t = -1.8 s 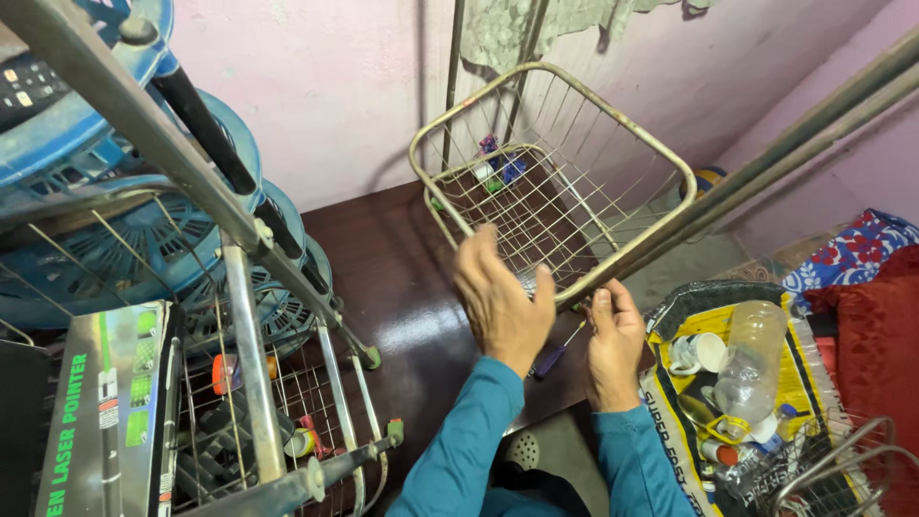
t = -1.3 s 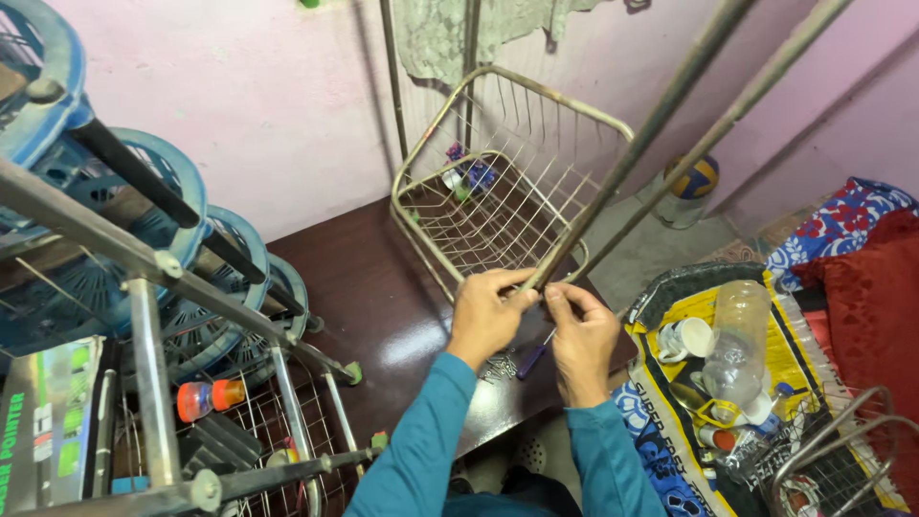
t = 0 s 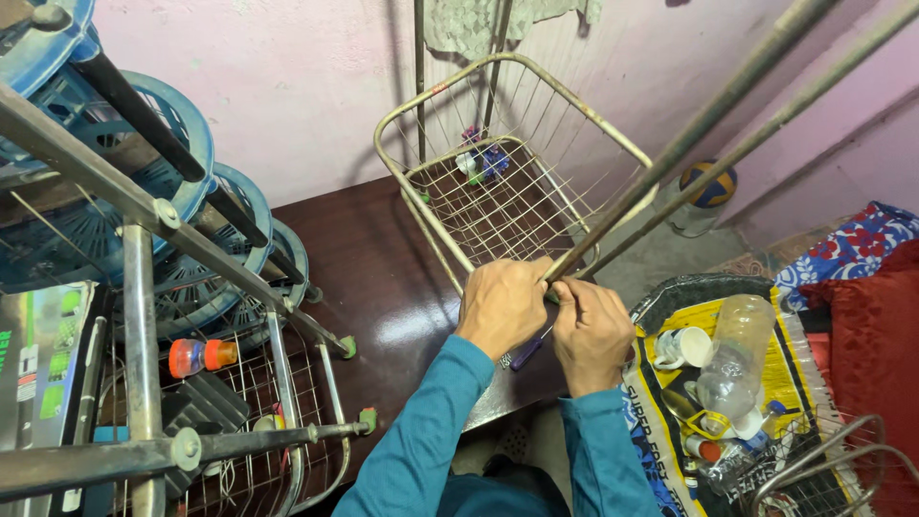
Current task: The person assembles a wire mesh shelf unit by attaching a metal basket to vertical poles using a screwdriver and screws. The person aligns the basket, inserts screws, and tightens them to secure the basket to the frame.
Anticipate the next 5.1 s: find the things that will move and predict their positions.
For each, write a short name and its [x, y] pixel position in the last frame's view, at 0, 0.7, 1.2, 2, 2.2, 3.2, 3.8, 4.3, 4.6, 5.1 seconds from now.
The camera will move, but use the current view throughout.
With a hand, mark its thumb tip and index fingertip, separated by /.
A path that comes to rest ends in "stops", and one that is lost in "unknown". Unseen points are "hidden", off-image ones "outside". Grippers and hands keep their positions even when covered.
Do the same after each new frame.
left hand: [546, 284]/[548, 278] [543, 285]/[547, 271] [541, 287]/[545, 267] [536, 289]/[543, 267] [533, 287]/[542, 262] [530, 292]/[539, 275] [532, 289]/[537, 277] [531, 290]/[536, 276] [523, 293]/[535, 276] [530, 287]/[542, 276]
right hand: [563, 287]/[568, 282] [563, 289]/[564, 292] [555, 286]/[561, 285] [549, 288]/[560, 283] [551, 288]/[555, 286] [559, 281]/[555, 288] [552, 281]/[552, 285] [547, 286]/[548, 291] [556, 285]/[550, 301] [551, 288]/[554, 289]

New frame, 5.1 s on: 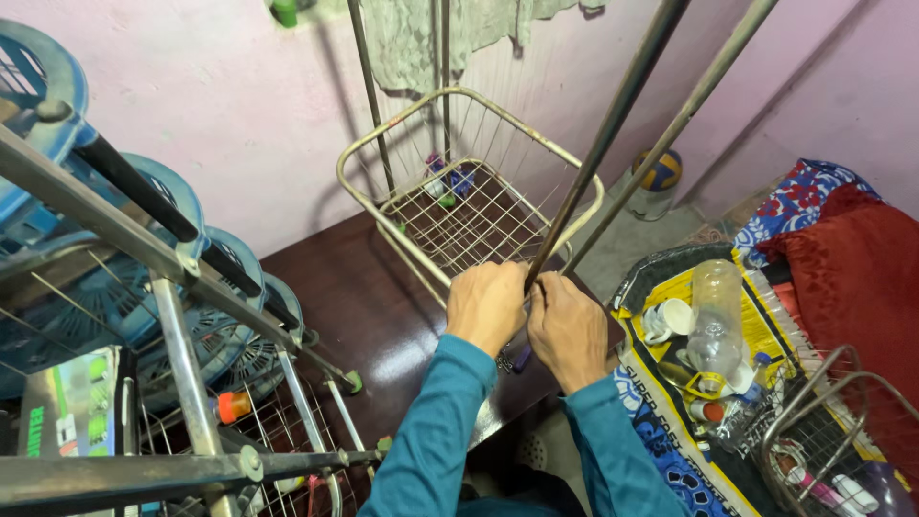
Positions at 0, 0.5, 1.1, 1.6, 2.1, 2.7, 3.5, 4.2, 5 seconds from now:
wire mesh basket: [467, 205] [467, 204] [465, 200] [472, 197] [475, 194] [486, 194] [494, 199] [518, 207] [486, 223]
metal rack frame with four poles: [467, 234] [465, 237] [462, 227] [470, 221] [472, 221] [488, 226] [519, 227] [510, 232] [525, 226]
left hand: [516, 290]/[525, 278] [527, 295]/[521, 286] [529, 289]/[515, 285] [527, 295]/[522, 278] [524, 297]/[523, 278] [599, 293]/[593, 271] [572, 232]/[575, 216] [590, 238]/[592, 210] [610, 235]/[592, 227]
right hand: [535, 286]/[538, 287] [542, 286]/[528, 303] [471, 377]/[481, 366] [475, 375]/[479, 370] [483, 369]/[486, 366] [600, 296]/[597, 294] [582, 253]/[583, 248] [589, 244]/[586, 243] [541, 207]/[544, 183]

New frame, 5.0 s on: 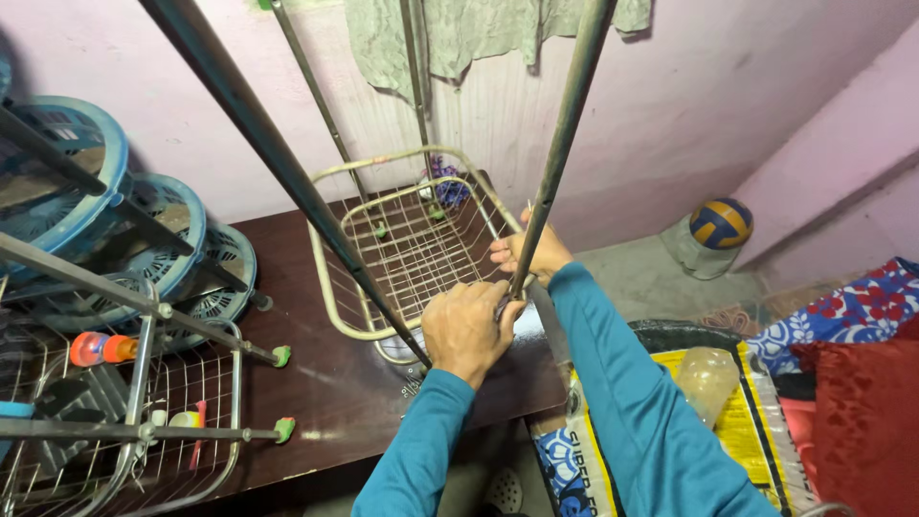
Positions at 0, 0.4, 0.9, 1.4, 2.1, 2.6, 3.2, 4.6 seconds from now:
wire mesh basket: [416, 247] [417, 229] [412, 229] [426, 250] [429, 250] [425, 252] [411, 255] [402, 251]
metal rack frame with four poles: [428, 266] [430, 268] [427, 267] [430, 273] [434, 273] [427, 273] [416, 269] [395, 269]
small metal screw: hidden hidden hidden [558, 224] [525, 314] [521, 313] [522, 311] [537, 295]
left hand: [522, 304]/[505, 288] [524, 306]/[508, 286] [518, 304]/[508, 285] [518, 304]/[506, 277] [505, 290]/[513, 273] [501, 293]/[512, 277] [500, 293]/[508, 272] [511, 295]/[521, 265]
right hand: [503, 243]/[520, 217] [509, 232]/[529, 202] [545, 199]/[526, 215] [562, 242]/[560, 230] [527, 316]/[532, 312] [524, 314]/[529, 311] [532, 306]/[533, 305] [534, 303]/[541, 305]

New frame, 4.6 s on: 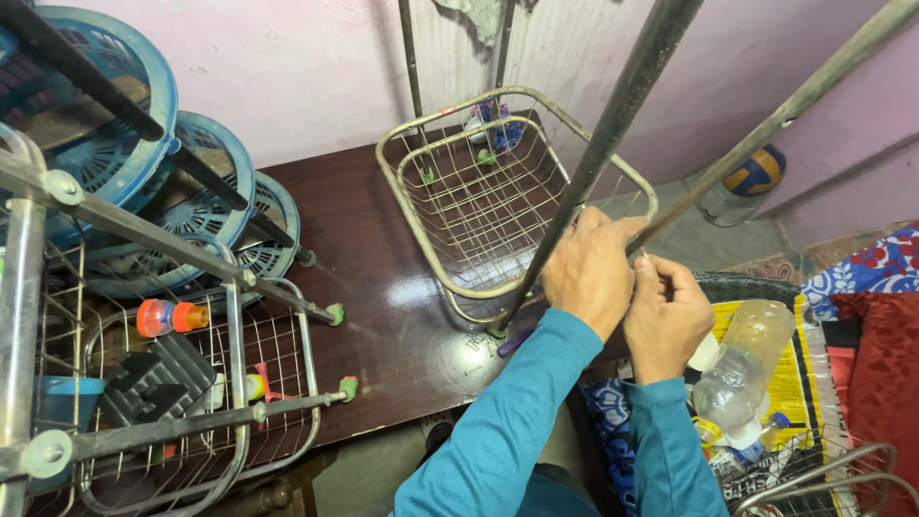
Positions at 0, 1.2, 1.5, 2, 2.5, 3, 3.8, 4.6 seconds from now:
wire mesh basket: [505, 198] [511, 192] [508, 194] [501, 187] [494, 178] [501, 172] [518, 171] [519, 171]
small metal screw: [643, 253] [635, 257] hidden hidden hidden hidden hidden [627, 241]
left hand: [625, 252]/[638, 220] [629, 263]/[629, 218] [614, 259]/[625, 214] [622, 271]/[627, 261] [578, 236]/[587, 230] [575, 228]/[612, 233] [581, 225]/[620, 241] [583, 231]/[625, 233]
right hand: [642, 262]/[645, 264] [645, 250]/[634, 259] [675, 233]/[655, 233] [644, 170]/[624, 184] [621, 150]/[613, 170] [626, 133]/[629, 158] [679, 220]/[672, 214] [628, 253]/[637, 230]

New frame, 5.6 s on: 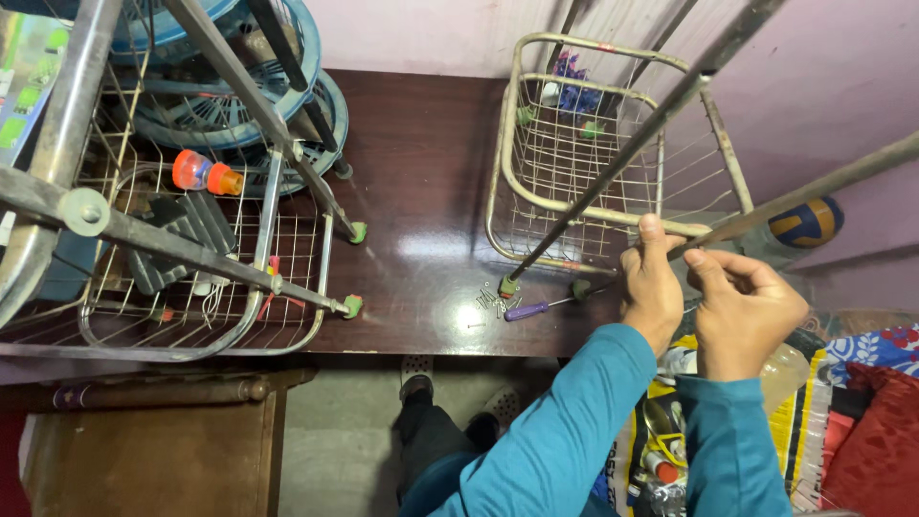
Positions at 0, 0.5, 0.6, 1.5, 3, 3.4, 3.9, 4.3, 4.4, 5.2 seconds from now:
metal rack frame with four poles: [577, 175] [578, 174] [586, 176] [593, 172] [575, 179] [571, 179] [567, 178] [563, 181] stops
left hand: [647, 214]/[689, 234] [676, 224]/[694, 226] [675, 225]/[693, 229] [535, 105]/[492, 113] [525, 140]/[527, 105] [518, 149]/[523, 136] [509, 145]/[519, 117] [510, 148]/[514, 116] [510, 148]/[517, 120] [520, 153]/[520, 149]
right hand: [696, 250]/[708, 249] [689, 255]/[702, 248] [693, 257]/[702, 252] [725, 255]/[701, 263] [702, 259]/[691, 269] [692, 266]/[689, 270] [690, 269]/[695, 277] [707, 269]/[669, 281] [699, 266]/[684, 278] [703, 273]/[693, 286]

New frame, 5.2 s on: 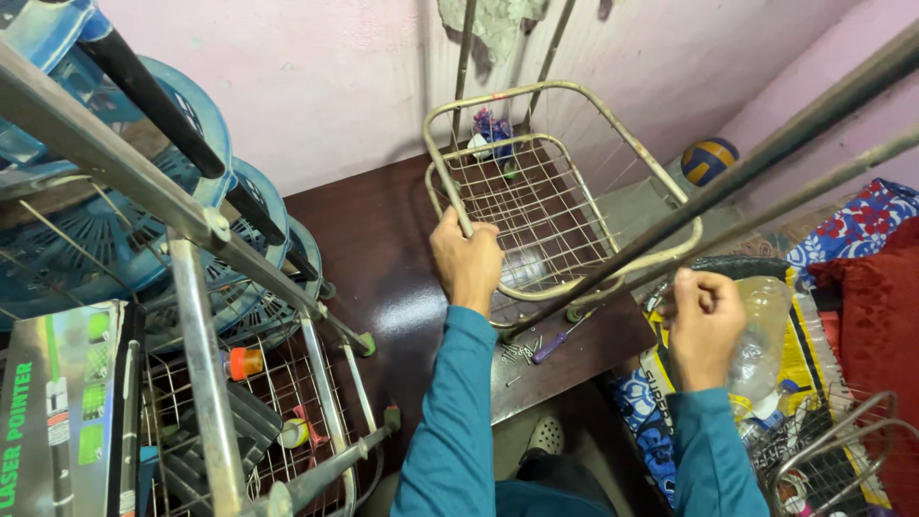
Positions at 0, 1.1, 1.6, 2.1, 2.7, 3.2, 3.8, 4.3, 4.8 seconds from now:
wire mesh basket: [553, 194] [549, 190] [565, 198] [559, 196] [561, 202] [562, 187] [555, 185] [547, 191] [553, 219]
metal rack frame with four poles: [520, 230] [519, 225] [534, 225] [535, 218] [550, 223] [539, 222] [535, 224] [533, 230] [519, 237]
left hand: [487, 227]/[485, 224] [475, 228]/[466, 207] [486, 205]/[462, 196] [677, 302]/[688, 281] [691, 283]/[670, 251] [684, 280]/[663, 253] [689, 274]/[668, 245] [669, 267]/[677, 234] [667, 243]/[654, 225]
right hand: [685, 275]/[679, 286] [684, 270]/[674, 245] [681, 266]/[669, 244] [672, 266]/[662, 244] [672, 209]/[643, 208] [661, 200]/[646, 168] [649, 199]/[637, 161] [663, 191]/[646, 163] [669, 255]/[671, 242]

